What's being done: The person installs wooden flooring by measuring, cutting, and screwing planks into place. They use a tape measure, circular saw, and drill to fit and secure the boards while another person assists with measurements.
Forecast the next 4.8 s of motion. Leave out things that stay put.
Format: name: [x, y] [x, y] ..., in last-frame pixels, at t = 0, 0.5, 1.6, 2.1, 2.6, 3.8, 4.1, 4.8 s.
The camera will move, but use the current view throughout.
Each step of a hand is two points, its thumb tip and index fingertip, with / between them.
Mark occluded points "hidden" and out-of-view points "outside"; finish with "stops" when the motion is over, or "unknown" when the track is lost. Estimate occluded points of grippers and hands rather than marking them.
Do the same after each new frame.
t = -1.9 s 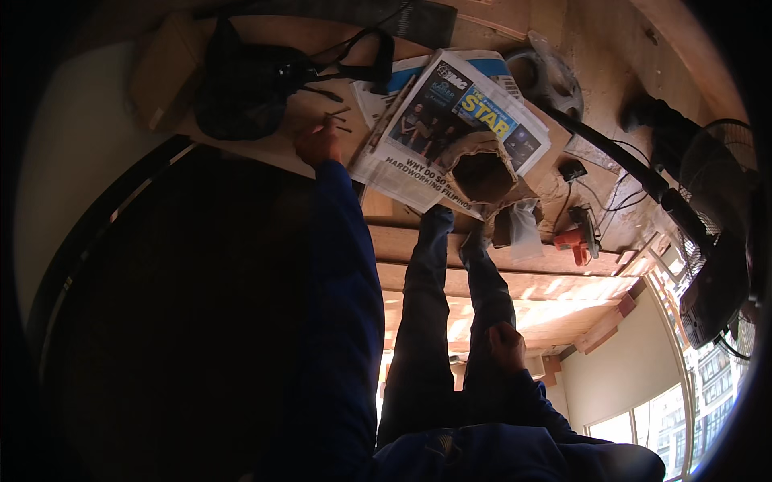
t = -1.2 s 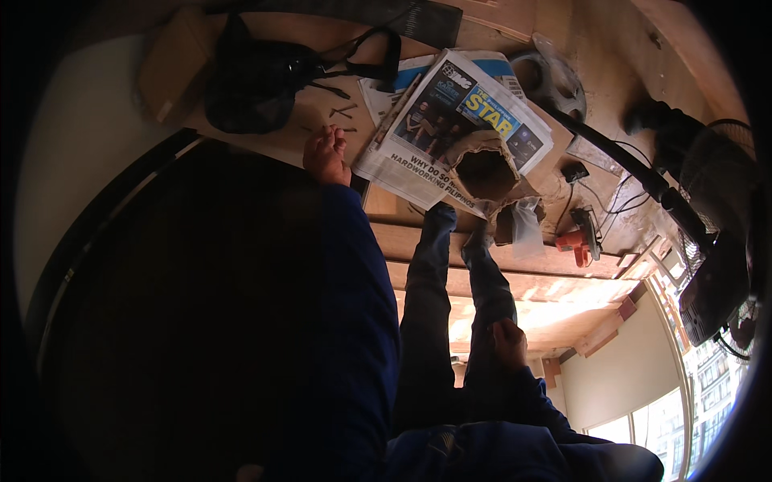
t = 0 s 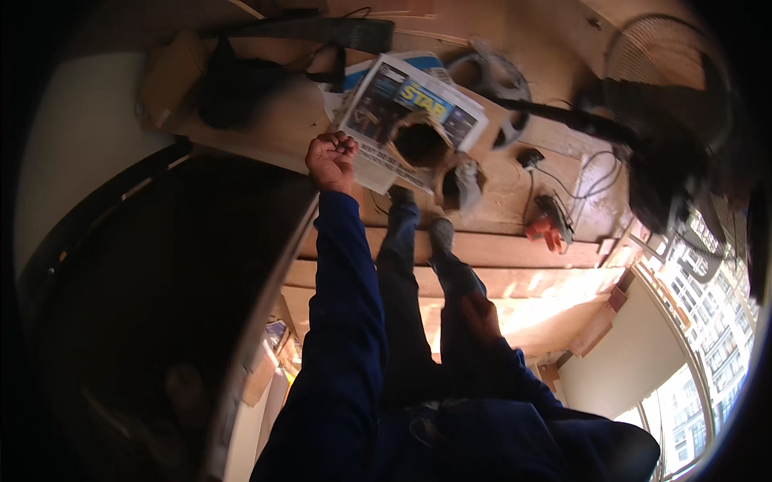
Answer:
small dark screws: [339, 146] [412, 363] hidden hidden hidden hidden hidden hidden
left hand: [323, 135]/[328, 138] [390, 362]/[420, 342] [289, 398]/[281, 389] [257, 399]/[255, 387] [263, 383]/[262, 374] [148, 346]/[148, 344] [138, 343]/[140, 343] [117, 327]/[121, 331]
right hand: [465, 301]/[465, 303] [522, 315]/[517, 316] [405, 287]/[416, 286] [253, 321]/[260, 313] [204, 279]/[208, 271] [121, 237]/[124, 232] [117, 242]/[121, 235] unknown

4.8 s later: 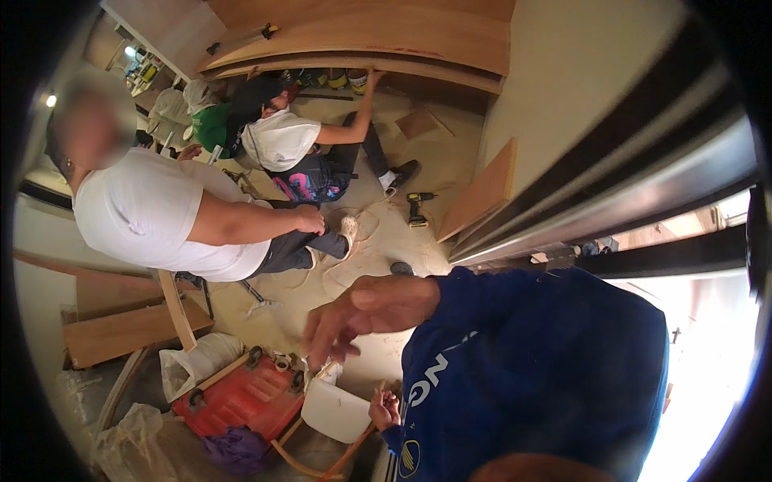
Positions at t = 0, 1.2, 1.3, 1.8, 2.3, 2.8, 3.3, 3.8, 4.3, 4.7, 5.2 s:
grey and yellow cordless drill: [416, 207] [416, 207] [416, 207] [416, 207] [416, 207] [416, 207] [415, 220] [398, 242] [412, 345] [483, 422] [516, 462]
left hand: [375, 389]/[380, 395] [280, 341]/[284, 347] [273, 341]/[276, 347] [292, 344]/[293, 347] [284, 350]/[288, 352] [316, 329]/[320, 337] [332, 321]/[333, 320] [346, 309]/[350, 314] [362, 294]/[367, 295] [465, 341]/[467, 342] [544, 418]/[540, 420]
right hand: [363, 293]/[330, 360] [153, 222]/[126, 311] [192, 231]/[181, 295] [451, 315]/[443, 328] [405, 364]/[411, 368] [408, 310]/[412, 313] [410, 226]/[428, 220] [392, 258]/[406, 249] [389, 347]/[400, 348] [475, 403]/[481, 403] [512, 449]/[512, 450]

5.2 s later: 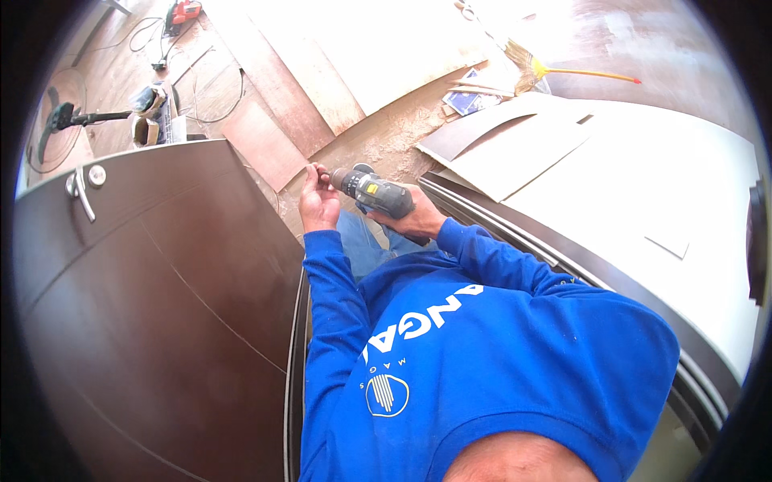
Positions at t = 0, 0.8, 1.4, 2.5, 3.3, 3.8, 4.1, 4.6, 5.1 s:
grey and yellow cordless drill: [381, 198] [342, 108] [380, 107] [369, 81] [362, 76] stops
small dark screws: [323, 177] [314, 99] hidden hidden hidden hidden hidden hidden hidden
long narrow pale plywood strip: [338, 54] [338, 54] [338, 54] [338, 54] [333, 72] [337, 74] stops
left hand: [305, 167]/[313, 165] [308, 91]/[312, 91] [361, 109]/[364, 107] [358, 118]/[362, 120] [368, 120]/[367, 125] [366, 126]/[373, 120] stops
right hand: [371, 217]/[373, 197] [321, 104]/[330, 97] [371, 110]/[374, 105] [366, 86]/[369, 85] stops

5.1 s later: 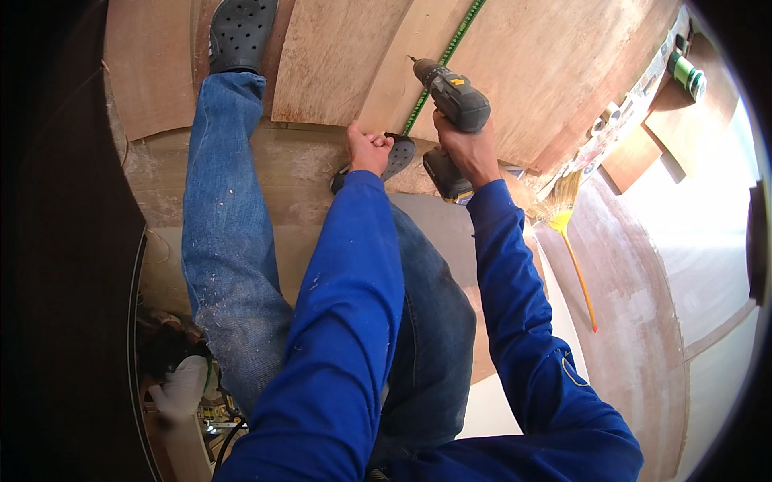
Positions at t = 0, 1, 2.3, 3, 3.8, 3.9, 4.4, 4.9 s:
grey and yellow cordless drill: [457, 105] [456, 106] [437, 103] [430, 100] [457, 224] [467, 263] [516, 326] hidden
long narrow pale plywood strip: [419, 42] [417, 44] [422, 31] [428, 23] hidden hidden hidden hidden
left hand: [352, 120]/[365, 134] [349, 120]/[364, 131] [347, 125]/[362, 132] [346, 126]/[364, 134] [317, 139]/[323, 153] [307, 111]/[315, 122] unknown
right hand: [440, 117]/[441, 110] [437, 114]/[439, 112] [433, 118]/[439, 107] [431, 128]/[439, 103] [450, 252]/[463, 219] [458, 284]/[468, 260] [498, 357]/[487, 341] unknown

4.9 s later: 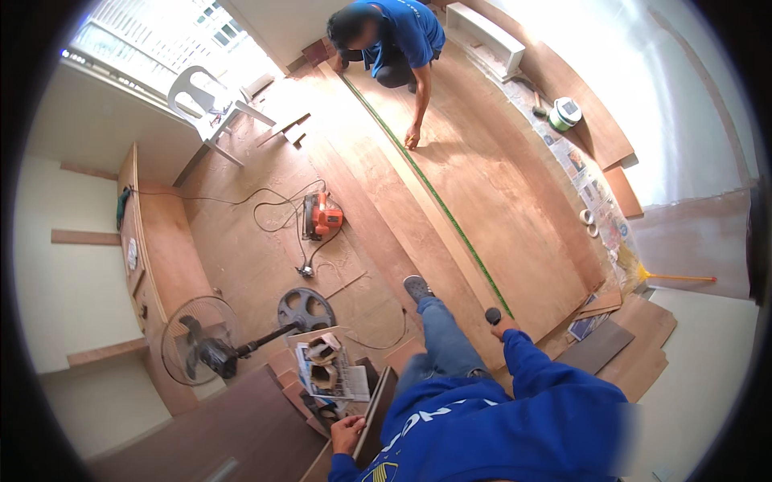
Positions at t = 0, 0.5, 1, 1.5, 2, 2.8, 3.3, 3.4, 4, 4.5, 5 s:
grey and yellow cordless drill: [495, 318] [449, 248] [403, 189] [327, 94] [285, 86] [347, 96] [350, 96] [350, 96] [343, 99] stops
long narrow pale plywood strip: [396, 169] [396, 169] [396, 169] [396, 169] [396, 169] [396, 169] [337, 90] [336, 89] [329, 92] stops
left hand: [363, 421]/[362, 417] [296, 351]/[296, 354] [239, 230]/[240, 237] [229, 175]/[231, 179] [200, 166]/[203, 167] [301, 78]/[304, 82] [322, 66]/[324, 66] [321, 67]/[323, 66] [315, 70]/[316, 69] stops
right hand: [496, 329]/[499, 331] [451, 259]/[457, 262] [401, 198]/[409, 204] [318, 102]/[328, 106] [284, 89]/[289, 92] [342, 97]/[342, 99] [345, 96]/[347, 98] [345, 97]/[347, 98] [338, 101]/[340, 102] stops

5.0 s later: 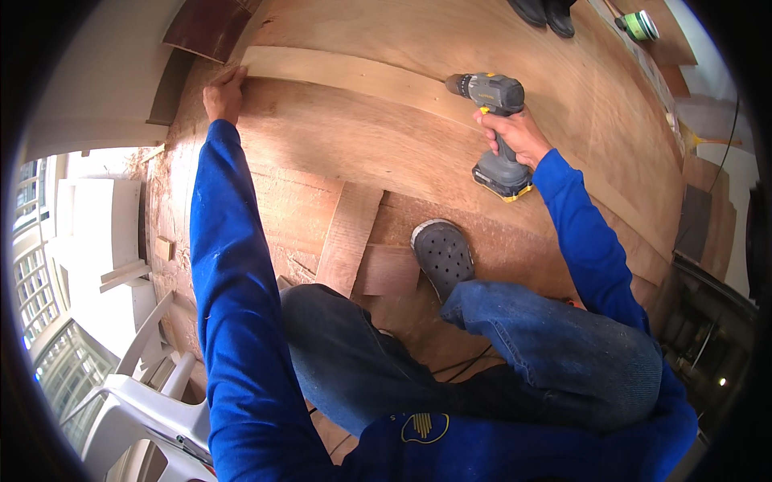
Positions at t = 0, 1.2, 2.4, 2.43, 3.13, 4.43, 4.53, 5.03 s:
grey and yellow cordless drill: [497, 108] [523, 106] [500, 156] [502, 157] [531, 107] [532, 103] [533, 102] [522, 103]
small dark screws: hidden hidden [413, 114] [417, 114] [467, 110] [469, 108] [469, 108] [406, 118]
long narrow pale plywood strip: [456, 106] [516, 132] stops
left hand: [243, 67]/[236, 66] [254, 70]/[268, 64] [401, 102]/[411, 108] [403, 101]/[413, 108] [462, 109]/[469, 104] [469, 113]/[467, 109] [468, 113]/[466, 109] [423, 110]/[412, 112]
right hand: [478, 117]/[480, 118] [504, 113]/[499, 110] [483, 172]/[477, 155] [484, 171]/[478, 154] [526, 126]/[534, 130] [529, 122]/[527, 115] [529, 123]/[528, 117] [529, 123]/[534, 124]

